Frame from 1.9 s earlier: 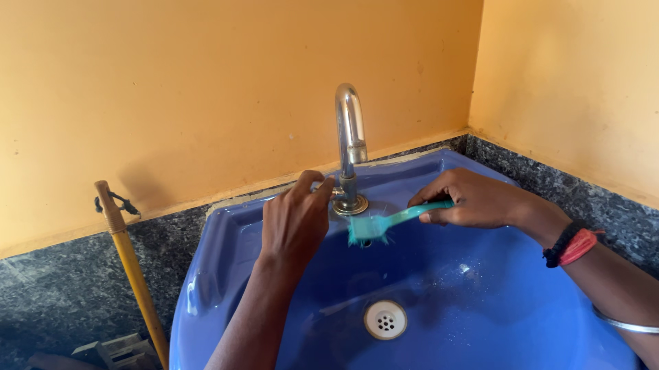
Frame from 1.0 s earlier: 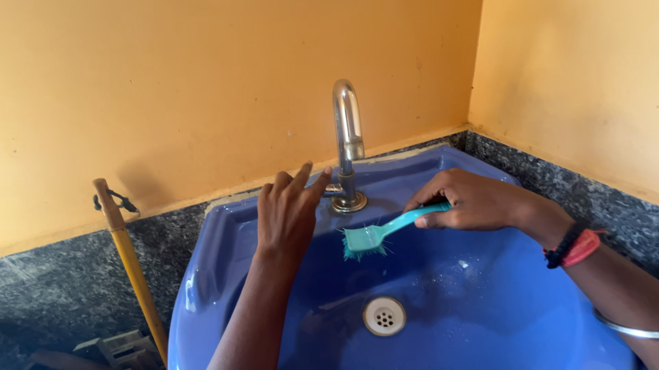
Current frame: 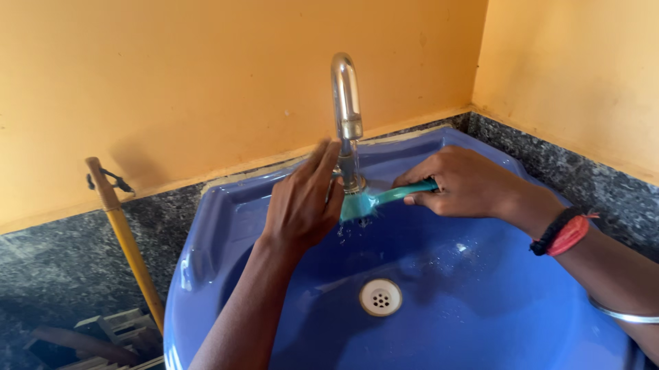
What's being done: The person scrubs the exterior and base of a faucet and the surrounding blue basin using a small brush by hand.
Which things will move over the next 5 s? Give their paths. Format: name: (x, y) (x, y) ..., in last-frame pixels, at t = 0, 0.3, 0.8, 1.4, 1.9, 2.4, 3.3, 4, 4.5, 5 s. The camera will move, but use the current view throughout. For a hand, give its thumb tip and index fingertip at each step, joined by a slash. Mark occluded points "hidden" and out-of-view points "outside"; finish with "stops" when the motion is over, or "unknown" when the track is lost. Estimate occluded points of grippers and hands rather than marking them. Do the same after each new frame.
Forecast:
teal scrub brush: (382, 197) (380, 210) (383, 214) (428, 149) (442, 154) (406, 167) (400, 182) (386, 217) stops
left hand: (335, 177)/(333, 139) (325, 167)/(323, 139) (332, 165)/(320, 140) (349, 169)/(327, 158) (343, 171)/(323, 151) (338, 172)/(320, 151) (339, 173)/(322, 156) (338, 170)/(322, 159) (352, 182)/(322, 151) (345, 179)/(323, 146)
right hand: (409, 204)/(391, 192) (413, 214)/(394, 200) (407, 215)/(394, 206) (445, 157)/(450, 146) (457, 160)/(464, 160) (432, 169)/(429, 165) (419, 187)/(424, 187) (412, 216)/(415, 204) (413, 206)/(412, 197) (407, 213)/(409, 199)

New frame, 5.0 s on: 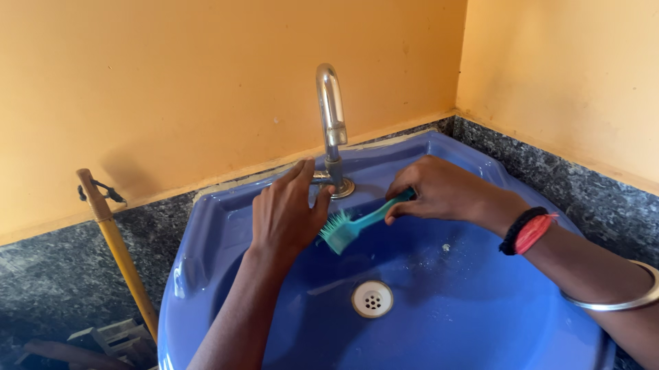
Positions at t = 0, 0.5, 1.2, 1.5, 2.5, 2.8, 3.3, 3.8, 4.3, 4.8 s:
teal scrub brush: (366, 221) (371, 225) (372, 221) (370, 212) (383, 181) (408, 152) (385, 184) (422, 163) (353, 206) (361, 235)
left hand: (330, 188)/(307, 157) (300, 198)/(296, 155) (303, 188)/(302, 156) (306, 202)/(305, 158) (306, 204)/(302, 159) (311, 196)/(300, 156) (314, 194)/(296, 156) (310, 185)/(289, 153) (289, 161)/(269, 142) (298, 173)/(289, 165)
right hand: (389, 220)/(391, 206) (394, 218)/(399, 206) (391, 216)/(397, 201) (391, 203)/(396, 194) (407, 176)/(405, 177) (431, 159)/(425, 156) (416, 176)/(408, 180) (438, 165)/(437, 165) (384, 203)/(372, 198) (388, 231)/(378, 221)

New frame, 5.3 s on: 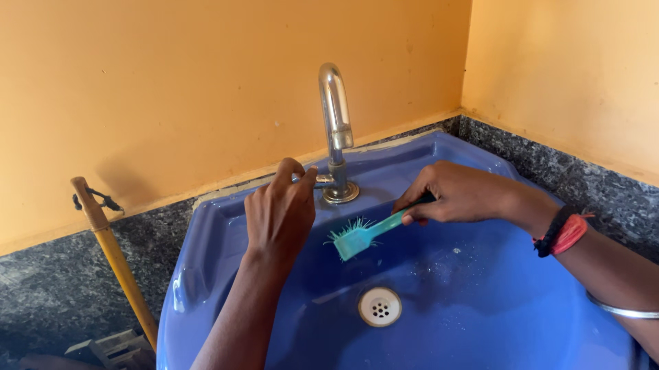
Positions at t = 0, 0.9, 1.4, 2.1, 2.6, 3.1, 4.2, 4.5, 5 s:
teal scrub brush: (377, 229) (384, 231) (384, 229) (442, 157) (391, 186) (386, 199) (363, 243) (382, 217) (329, 240)
left hand: (304, 183)/(310, 173) (295, 201)/(310, 159) (297, 207)/(309, 157) (303, 210)/(315, 165) (321, 200)/(300, 153) (320, 188)/(302, 155) (324, 176)/(302, 155) (377, 208)/(366, 195) (385, 194)/(388, 186)
right hand: (406, 222)/(391, 216) (411, 222)/(397, 216) (407, 221)/(397, 214) (468, 158)/(469, 161) (423, 180)/(427, 191) (423, 194)/(436, 207) (390, 234)/(400, 216) (382, 228)/(395, 202) (386, 208)/(383, 190)

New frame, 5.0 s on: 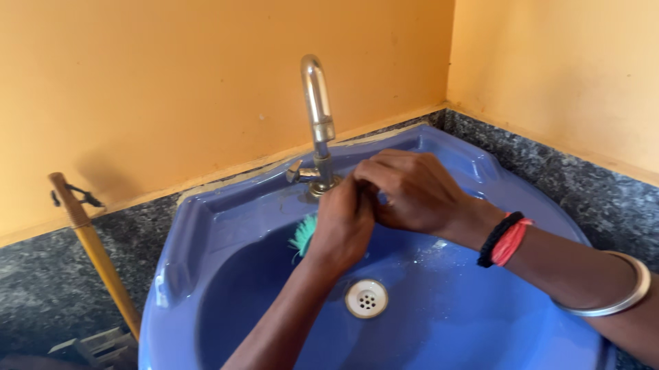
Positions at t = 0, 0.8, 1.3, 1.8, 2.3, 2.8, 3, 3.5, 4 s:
teal scrub brush: (311, 234) (307, 247) (302, 233) (299, 243) (296, 239) (285, 244) (297, 244) (316, 242) (278, 246)
left hand: (366, 187)/(370, 180) (367, 190)/(363, 203) (380, 198)/(371, 207) (381, 212)/(370, 220) (370, 221)/(367, 228) (366, 205)/(355, 221) (388, 223)/(372, 234) (406, 239)/(384, 250) (359, 198)/(346, 220)
right hand: (367, 202)/(363, 183) (361, 188)/(356, 170) (378, 196)/(382, 190) (388, 204)/(388, 197) (381, 198)/(388, 190) (378, 205)/(387, 197) (377, 204)/(390, 196) (384, 197)/(394, 191) (382, 198)/(397, 194)

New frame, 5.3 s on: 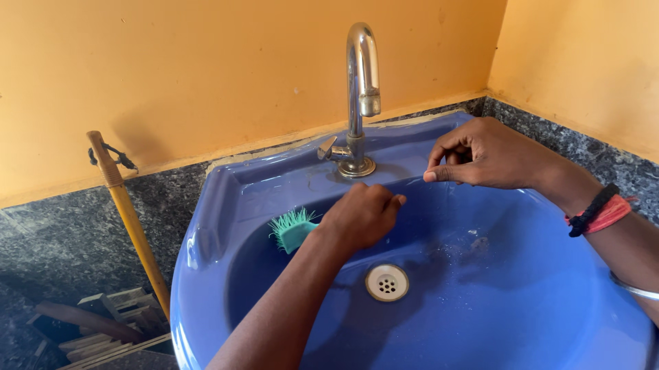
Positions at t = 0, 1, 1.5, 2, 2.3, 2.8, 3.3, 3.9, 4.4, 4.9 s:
teal scrub brush: (311, 228) (312, 224) (323, 228) (318, 221) (329, 218) (331, 228) (316, 213) (337, 223) (337, 226) (325, 224)
left hand: (403, 198)/(387, 214) (413, 199)/(393, 218) (421, 204)/(402, 217) (414, 195)/(392, 210) (426, 199)/(403, 211) (425, 201)/(411, 214) (414, 192)/(393, 204) (432, 214)/(410, 225) (433, 209)/(411, 225) (417, 196)/(400, 211)

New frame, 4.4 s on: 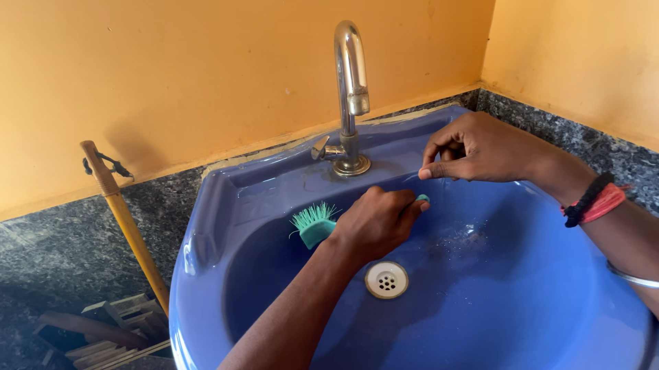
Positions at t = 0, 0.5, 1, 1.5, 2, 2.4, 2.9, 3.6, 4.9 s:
teal scrub brush: (331, 226) (318, 224) (305, 232) (295, 235) (303, 231) (313, 224) (322, 221) (311, 230) (327, 224)
left hand: (426, 205)/(405, 222) (410, 193)/(393, 209) (391, 192)/(375, 211) (372, 193)/(355, 212) (390, 189)/(375, 209) (410, 198)/(390, 214) (421, 202)/(401, 213) (400, 191)/(384, 210) (413, 210)/(401, 215)
right hand: (418, 180)/(433, 177) (419, 177)/(432, 175) (420, 177)/(433, 174) (421, 175)/(434, 173) (421, 175)/(434, 172) (417, 184)/(430, 181) (409, 208)/(417, 196) (413, 205)/(420, 192) (420, 207)/(427, 206)

